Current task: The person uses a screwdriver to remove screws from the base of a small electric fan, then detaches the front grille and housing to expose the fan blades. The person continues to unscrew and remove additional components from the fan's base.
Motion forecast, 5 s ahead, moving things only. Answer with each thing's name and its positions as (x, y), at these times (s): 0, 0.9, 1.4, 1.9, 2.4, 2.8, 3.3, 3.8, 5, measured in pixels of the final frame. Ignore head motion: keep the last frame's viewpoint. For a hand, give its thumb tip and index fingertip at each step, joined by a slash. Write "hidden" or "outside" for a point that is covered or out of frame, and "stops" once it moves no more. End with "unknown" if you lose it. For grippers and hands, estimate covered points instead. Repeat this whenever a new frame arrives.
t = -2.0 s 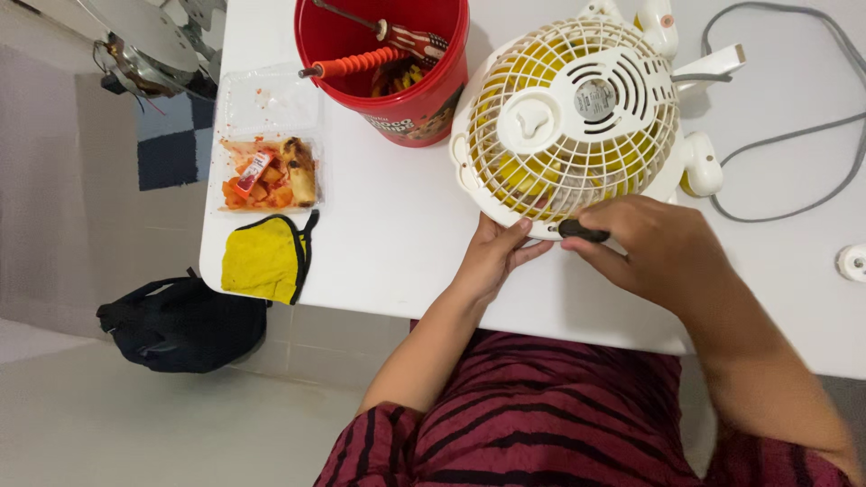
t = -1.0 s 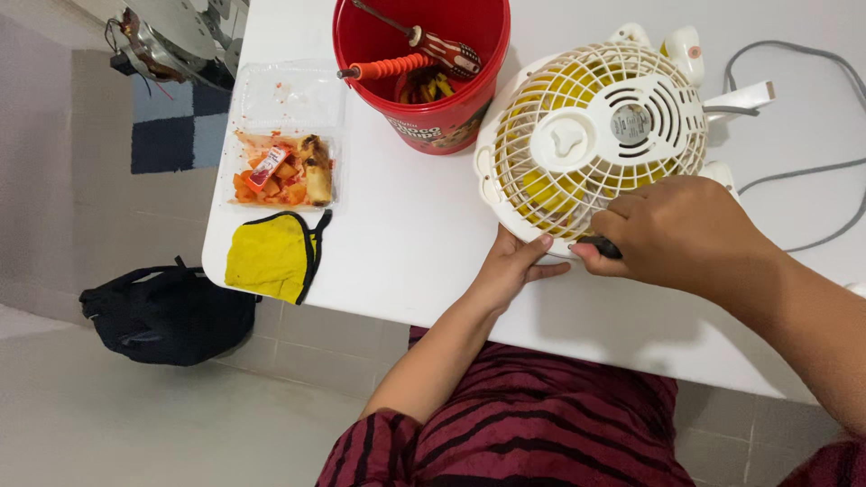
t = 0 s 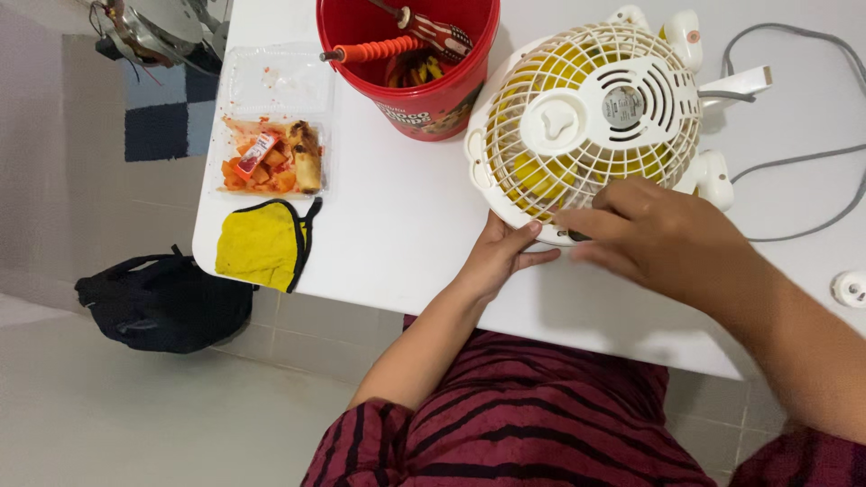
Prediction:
right hand: (575, 259)/(572, 218) (568, 250)/(603, 219) (572, 255)/(592, 237) (573, 250)/(592, 235) (566, 260)/(597, 241) (567, 260)/(598, 241) (568, 252)/(600, 237) (575, 239)/(606, 224) (572, 242)/(601, 224)

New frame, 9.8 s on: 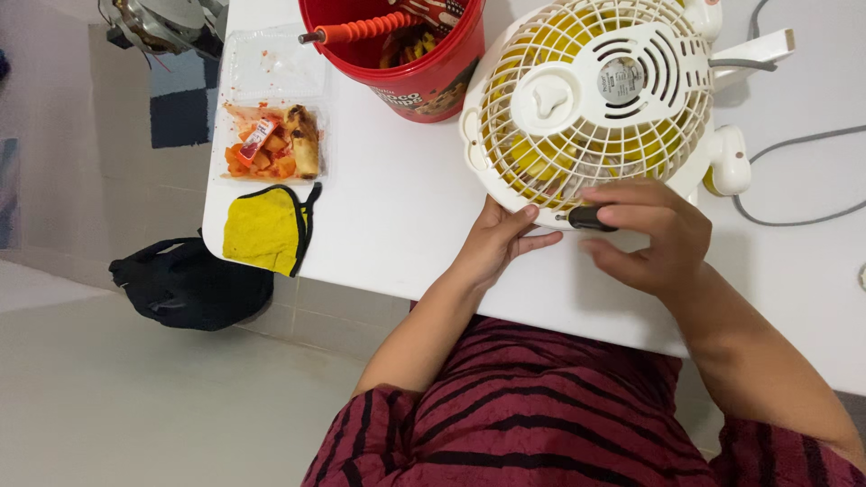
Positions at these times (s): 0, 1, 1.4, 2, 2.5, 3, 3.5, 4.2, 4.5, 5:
black and yellow screwdriver: (586, 218) (586, 213) (587, 212) (589, 213) (590, 215) (595, 205) (594, 205) (608, 201) (655, 174) (679, 175)
small metal screw: hidden hidden hidden hidden hidden (562, 213) (561, 214) (560, 214) (560, 214) (585, 228)
left hand: (532, 205)/(527, 172) (532, 204)/(526, 172) (532, 204)/(525, 170) (533, 205)/(528, 173) (532, 203)/(526, 173) (543, 223)/(526, 174) (544, 223)/(526, 173) (543, 223)/(523, 174) (531, 242)/(485, 203) (597, 241)/(585, 226)
right hand: (584, 232)/(608, 213) (584, 222)/(609, 203) (580, 219)/(608, 208) (585, 217)/(609, 208) (575, 223)/(619, 204) (579, 214)/(621, 188) (578, 214)/(621, 189) (608, 214)/(648, 185) (676, 177)/(741, 141) (713, 170)/(763, 129)

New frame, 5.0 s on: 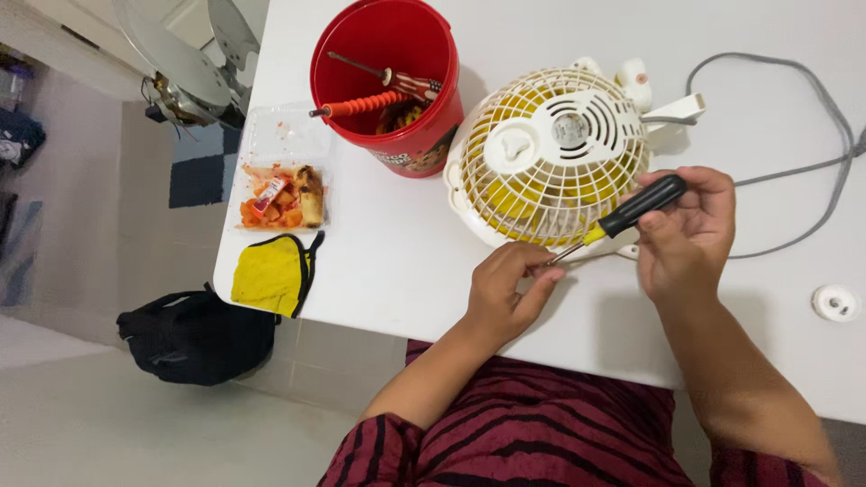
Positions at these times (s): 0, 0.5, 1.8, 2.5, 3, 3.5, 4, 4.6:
black and yellow screwdriver: (622, 218) (740, 209) (752, 274) outside outside outside outside (841, 301)
small metal screw: (549, 262) (671, 287) (730, 257) hidden hidden hidden hidden hidden
left hand: (559, 273)/(548, 260) (558, 272)/(567, 264) (626, 338)/(635, 308) (632, 341)/(640, 312) stops
right hand: (646, 213)/(680, 180) (782, 184)/(798, 157) (729, 270)/(748, 254) outside (856, 298)/(858, 289) (849, 296)/(852, 291) (834, 309)/(839, 303) (827, 298)/(829, 300)

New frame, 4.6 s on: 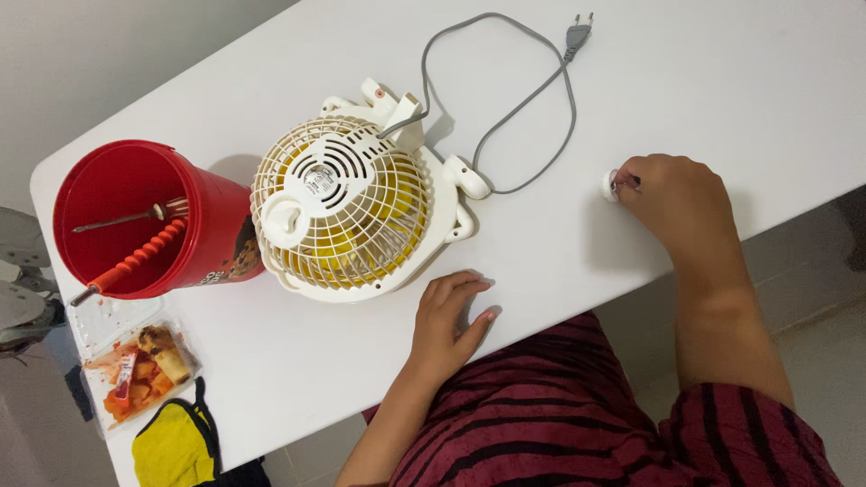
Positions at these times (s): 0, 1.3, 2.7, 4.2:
small yellow, blue and white electric fan: (349, 203) (349, 203) (349, 203) (309, 228)
black and yellow screwdriver: (633, 181) hidden hidden (468, 216)
left hand: (492, 314)/(488, 285) (494, 316)/(486, 287) (366, 361)/(355, 335) (280, 352)/(185, 296)
right hand: (622, 184)/(627, 184) (615, 174)/(620, 168) (503, 150)/(497, 148) (458, 214)/(451, 187)

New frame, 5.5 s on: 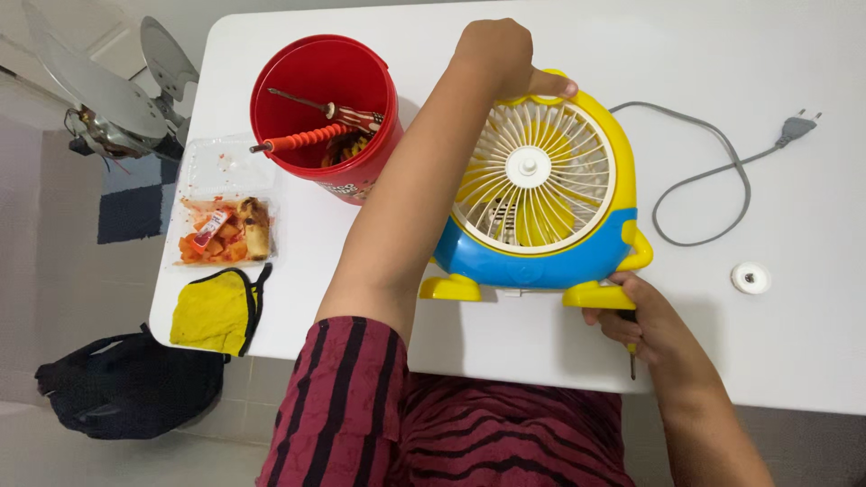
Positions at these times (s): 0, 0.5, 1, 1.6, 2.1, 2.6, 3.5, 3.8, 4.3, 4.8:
small yellow, blue and white electric fan: (534, 192) (513, 191) (531, 201) stops
black and yellow screwdriver: (629, 331) (637, 331) (649, 340) (854, 254) (796, 223) (758, 255) (758, 255) (758, 255) hidden hidden
left hand: (571, 98)/(503, 80) (532, 116)/(505, 64) (389, 161)/(382, 121) (454, 266)/(432, 193) (455, 319)/(425, 266) (441, 317)/(432, 284) (445, 320)/(441, 291) (445, 320)/(441, 289) stops
right hand: (630, 277)/(595, 291) (616, 278)/(594, 282) (634, 288)/(614, 290) (832, 265)/(847, 249) (773, 224)/(796, 210) (616, 329)/(641, 295) (603, 334)/(611, 299) (606, 332)/(613, 299) (606, 330)/(618, 297) (608, 326)/(619, 295)

